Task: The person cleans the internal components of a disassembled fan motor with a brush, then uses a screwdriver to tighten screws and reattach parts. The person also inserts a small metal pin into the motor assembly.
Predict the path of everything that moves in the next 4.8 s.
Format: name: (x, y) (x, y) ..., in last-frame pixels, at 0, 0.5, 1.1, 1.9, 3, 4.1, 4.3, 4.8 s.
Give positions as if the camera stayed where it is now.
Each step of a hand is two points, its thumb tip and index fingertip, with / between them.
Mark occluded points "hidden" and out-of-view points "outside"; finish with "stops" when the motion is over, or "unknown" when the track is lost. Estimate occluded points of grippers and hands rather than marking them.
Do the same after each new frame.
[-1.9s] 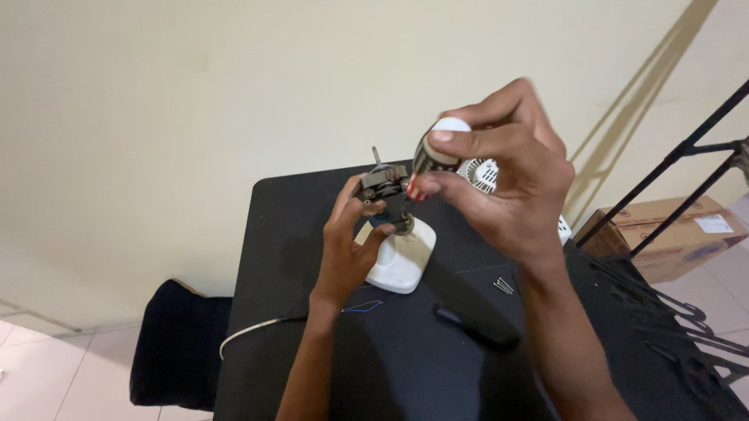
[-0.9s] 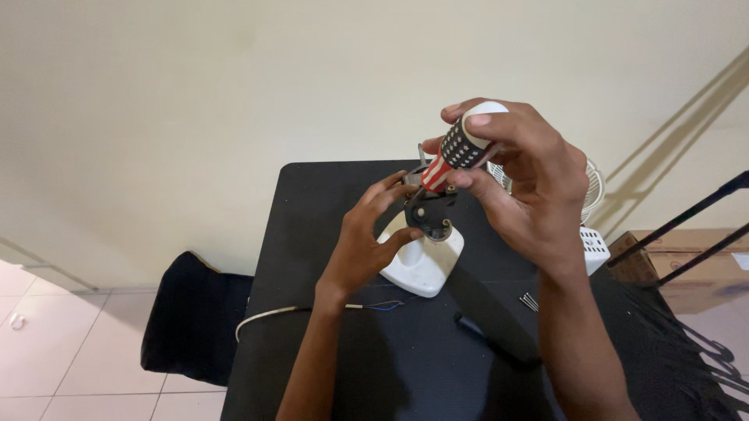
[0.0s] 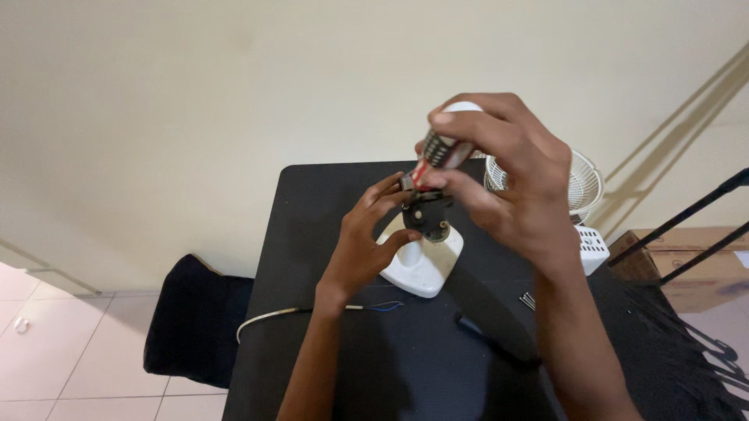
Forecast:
flag-patterned screwdriver: (427, 167) (410, 163) (409, 158) (408, 179) (403, 179) (416, 174) (421, 176) (440, 191)
left hand: (422, 236)/(413, 192) (431, 248)/(402, 173) (434, 236)/(403, 174) (433, 237)/(407, 179) (437, 237)/(408, 190) (432, 239)/(407, 176) stops
right hand: (425, 168)/(439, 120) (413, 129)/(388, 106) (399, 157)/(389, 110) (390, 162)/(399, 113) (407, 196)/(417, 154) (449, 175)/(437, 146) (454, 200)/(446, 148) (468, 165)/(471, 158)

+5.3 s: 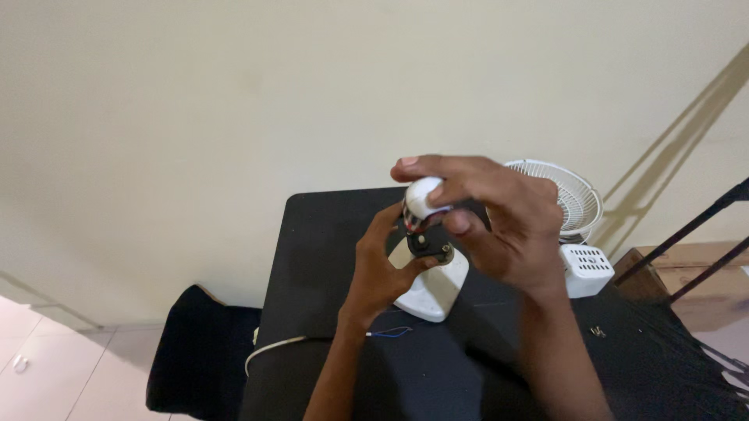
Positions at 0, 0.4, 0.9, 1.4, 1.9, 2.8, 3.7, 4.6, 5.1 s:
flag-patterned screwdriver: (417, 214) (410, 203) (414, 202) (410, 200) (416, 202) (398, 205) (418, 199) (535, 271) (497, 245)
white fan base with exposed motor: (431, 258) (428, 256) (425, 255) (423, 257) (430, 256) (424, 255) (424, 253) (435, 255) (449, 260)
left hand: (439, 260)/(412, 202) (439, 261)/(411, 201) (438, 259)/(410, 202) (438, 260)/(411, 212) (433, 248)/(418, 213) (425, 247)/(424, 235) (440, 263)/(413, 212) (422, 269)/(405, 199) (451, 283)/(401, 226)
right hand: (444, 220)/(432, 193) (441, 216)/(438, 180) (436, 207)/(438, 184) (395, 219)/(412, 197) (406, 241)/(402, 208) (402, 220)/(395, 189) (401, 223)/(418, 173) (507, 254)/(495, 217) (464, 258)/(468, 199)

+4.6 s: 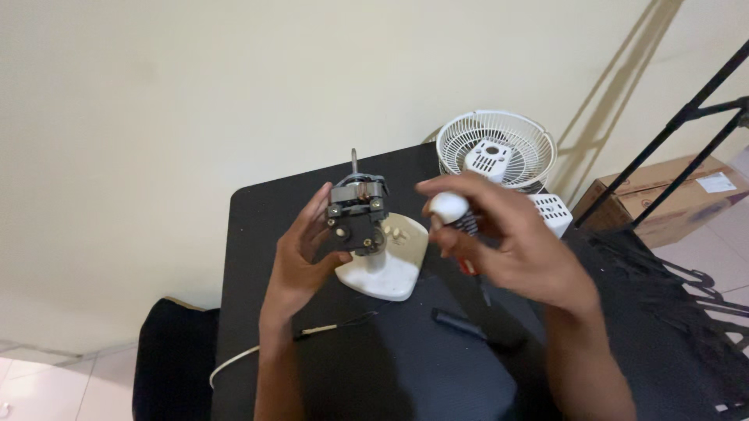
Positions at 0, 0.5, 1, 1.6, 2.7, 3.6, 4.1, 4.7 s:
flag-patterned screwdriver: (465, 248) (426, 220) (415, 228) (416, 244) (426, 213) (427, 220) (426, 208) (428, 205)
white fan base with exposed motor: (371, 241) (381, 245) (386, 246) (387, 248) (389, 254) (394, 258) stops
left hand: (359, 259)/(328, 184) (389, 269)/(333, 214) (357, 256)/(359, 221) (330, 228)/(339, 214) (351, 208)/(331, 184) (334, 179)/(352, 186) (333, 179)/(358, 191) (329, 175)/(359, 185)
right hand: (432, 235)/(417, 194) (399, 240)/(392, 175) (386, 233)/(408, 205) (381, 258)/(401, 229) (396, 204)/(383, 171) (389, 211)/(383, 170) (387, 210)/(386, 167) (391, 207)/(377, 174)

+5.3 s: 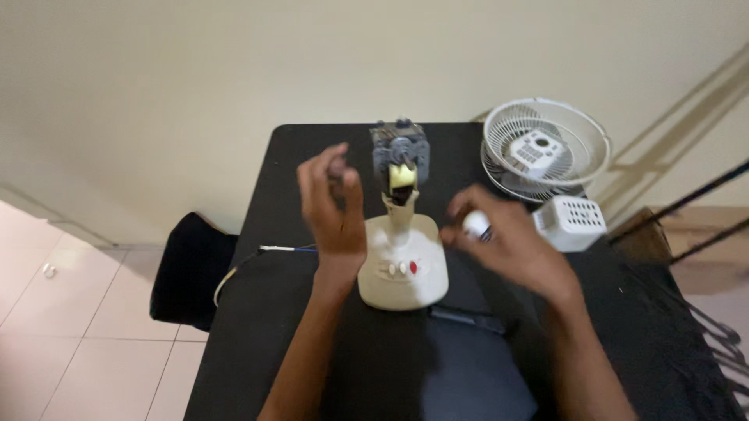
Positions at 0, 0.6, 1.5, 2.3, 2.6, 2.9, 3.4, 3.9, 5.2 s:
flag-patterned screwdriver: (480, 233) (468, 346) (455, 338) stops
white fan base with exposed motor: (400, 214) (400, 214) (400, 214) (400, 214) (400, 214) (387, 211) (378, 202) (381, 203) (387, 208)
long metal screw: hidden hidden hidden (433, 276) (401, 227) (372, 175) (369, 151) stops
left hand: (349, 172)/(343, 146) (412, 311)/(409, 298) (437, 313)/(433, 294) (400, 262)/(394, 250) (370, 174)/(342, 132) (377, 166)/(366, 129) (371, 161)/(345, 127) (369, 159)/(345, 124) (380, 177)/(358, 128)
right hand: (443, 235)/(449, 216) (410, 367)/(412, 340) (495, 269)/(496, 257) (443, 264)/(435, 257) (415, 220)/(413, 213) (390, 186)/(391, 169) (395, 162)/(393, 150) (393, 163)/(392, 150) (382, 162)/(381, 149)

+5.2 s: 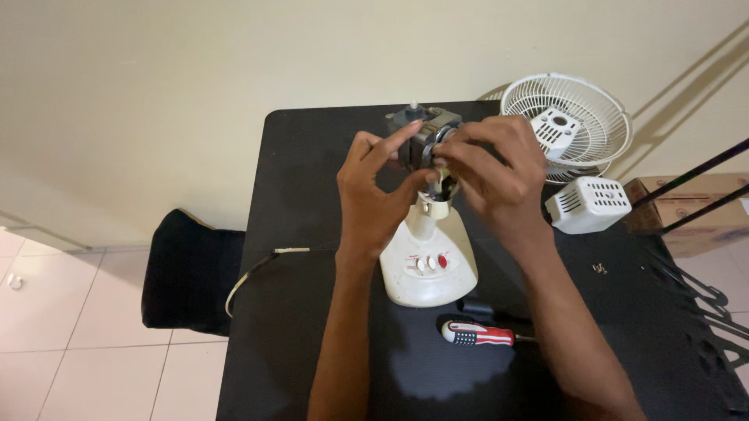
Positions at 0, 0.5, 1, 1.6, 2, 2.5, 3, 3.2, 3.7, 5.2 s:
long metal screw: (433, 154) (441, 159) (454, 152) (454, 152) (454, 152) (454, 152) (445, 158) (431, 160) (417, 165) (425, 162)
long metal screw: hidden hidden hidden hidden hidden (511, 245) (481, 142) (472, 141) (472, 146) (466, 143)
left hand: (441, 179)/(416, 124) (436, 180)/(417, 127) (471, 204)/(414, 117) (580, 267)/(580, 235) (557, 255)/(553, 226) (503, 275)/(501, 245) (478, 180)/(425, 102) (469, 164)/(395, 95) (450, 170)/(414, 121) (453, 169)/(424, 124)
right hand: (440, 160)/(446, 147) (449, 162)/(461, 148) (537, 243)/(540, 234) (544, 259)/(542, 246) (541, 259)/(540, 251) (518, 234)/(520, 230) (502, 153)/(504, 132) (492, 149)/(495, 129) (487, 159)/(493, 144) (476, 148)/(475, 138)

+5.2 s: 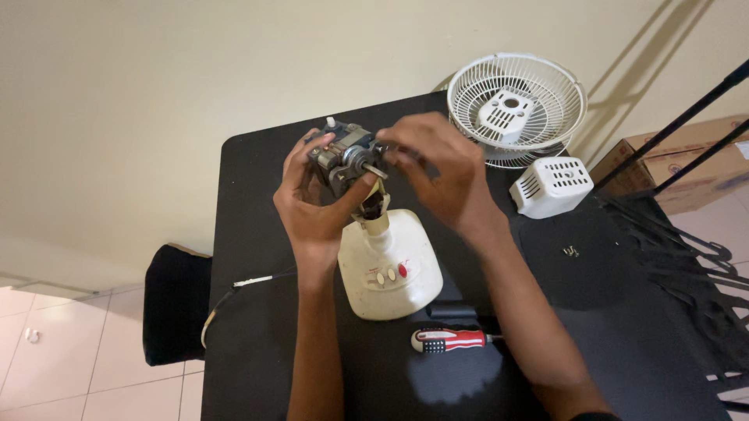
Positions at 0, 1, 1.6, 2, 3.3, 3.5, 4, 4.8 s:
long metal screw: hidden hidden hidden hidden (447, 219) (415, 210) (330, 219) (341, 199)
long metal screw: hidden hidden hidden hidden (453, 209) (430, 209) (379, 171) (372, 175)
left hand: (372, 178)/(333, 136) (382, 179)/(301, 124) (510, 263)/(503, 239) (484, 254)/(480, 237) (453, 226)/(449, 214) (411, 223)/(406, 213) (307, 217)/(320, 206) (323, 200)/(335, 193)
right hand: (389, 154)/(384, 144) (383, 165)/(402, 167) (498, 230)/(499, 221) (499, 244)/(496, 232) (461, 213)/(452, 199) (432, 197)/(429, 179) (388, 173)/(386, 158) (379, 182)/(379, 167)

